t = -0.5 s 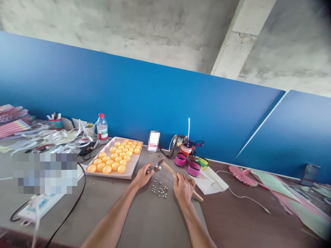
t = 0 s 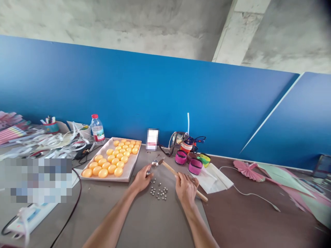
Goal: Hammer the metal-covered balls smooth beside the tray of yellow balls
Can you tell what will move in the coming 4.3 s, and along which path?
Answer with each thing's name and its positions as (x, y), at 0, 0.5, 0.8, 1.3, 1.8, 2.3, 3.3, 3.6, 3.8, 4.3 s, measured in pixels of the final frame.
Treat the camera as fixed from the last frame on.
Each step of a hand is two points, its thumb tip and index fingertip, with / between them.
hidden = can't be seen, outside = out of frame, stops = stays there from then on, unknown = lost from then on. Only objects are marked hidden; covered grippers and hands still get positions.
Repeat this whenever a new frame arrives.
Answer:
small hammer with wooden handle: (179, 177) (180, 175) (181, 174) (183, 174) (181, 173) (172, 177) (175, 177) stops
large shiny metal ball: (148, 172) (147, 172) (149, 169) (147, 170) (144, 171) (141, 174) (142, 175) (145, 170) (144, 172) (147, 172)
large shiny metal ball: (155, 164) (155, 164) (155, 164) (157, 162) (147, 162) (145, 168) (143, 165) (143, 164) (145, 162) (149, 162)
left hand: (152, 173)/(152, 165) (151, 171)/(150, 163) (153, 168)/(151, 161) (157, 166)/(157, 160) (145, 159)/(148, 160) (138, 162)/(146, 160) (140, 160)/(146, 162) (141, 161)/(144, 163) (143, 160)/(147, 162) (146, 160)/(151, 164)
right hand: (179, 175)/(178, 175) (180, 174)/(179, 174) (181, 172)/(180, 172) (184, 172)/(181, 172) (181, 173)/(179, 171) (174, 177)/(171, 176) (175, 176)/(173, 175) stops

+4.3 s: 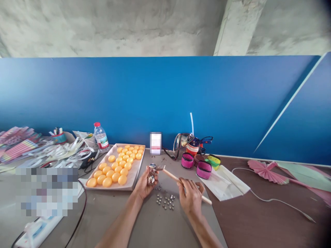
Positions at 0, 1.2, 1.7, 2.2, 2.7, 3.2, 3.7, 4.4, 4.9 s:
left hand: (150, 166)/(155, 170) (148, 166)/(155, 172) (149, 166)/(156, 174) (151, 166)/(158, 176) (155, 171)/(154, 164) (159, 174)/(156, 165) stops

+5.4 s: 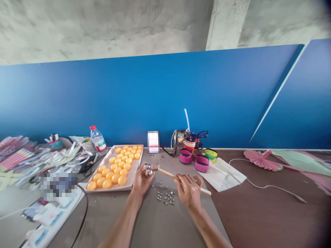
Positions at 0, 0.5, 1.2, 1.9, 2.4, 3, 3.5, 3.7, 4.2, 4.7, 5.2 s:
left hand: (146, 167)/(145, 163) (146, 166)/(149, 165) (144, 166)/(146, 166) (143, 164)/(149, 165) (142, 165)/(147, 167) (141, 167)/(148, 168) stops
right hand: (179, 179)/(177, 178) (179, 179)/(176, 178) (179, 179)/(176, 179) (178, 180)/(175, 180) (176, 181)/(173, 183) (177, 181)/(175, 181) (175, 182)/(172, 183) (175, 181)/(172, 183) (178, 180)/(175, 182) (178, 179)/(176, 178) (177, 181)/(174, 181)

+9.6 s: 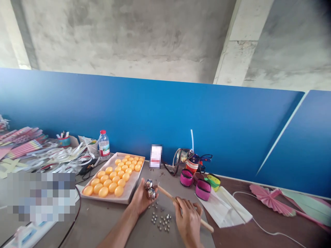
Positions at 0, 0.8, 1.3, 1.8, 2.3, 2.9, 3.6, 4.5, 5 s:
large shiny metal ball: (152, 193) (153, 197) (152, 195) (152, 195) (150, 198) (152, 200) (151, 200) (146, 196) (146, 187)
large shiny metal ball: (149, 185) (153, 187) (150, 186) (151, 184) (151, 187) (151, 187) (152, 187) (146, 186) (142, 183)
left hand: (146, 178)/(151, 183) (150, 180)/(155, 181) (148, 178)/(153, 179) (148, 178)/(152, 177) (149, 179)/(154, 183) (148, 178)/(157, 186) (152, 181)/(155, 184) (148, 178)/(147, 181) (141, 178)/(143, 180)

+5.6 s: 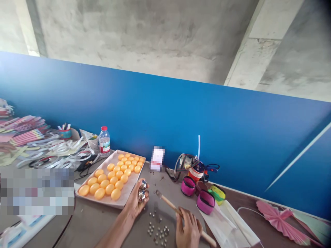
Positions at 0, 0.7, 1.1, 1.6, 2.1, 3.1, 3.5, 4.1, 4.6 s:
left hand: (143, 182)/(143, 182) (146, 185)/(145, 179) (146, 184)/(144, 178) (144, 184)/(146, 182) (144, 181)/(146, 184) (144, 181)/(144, 182) (144, 181)/(145, 183) (143, 182)/(144, 182) (149, 187)/(147, 182)

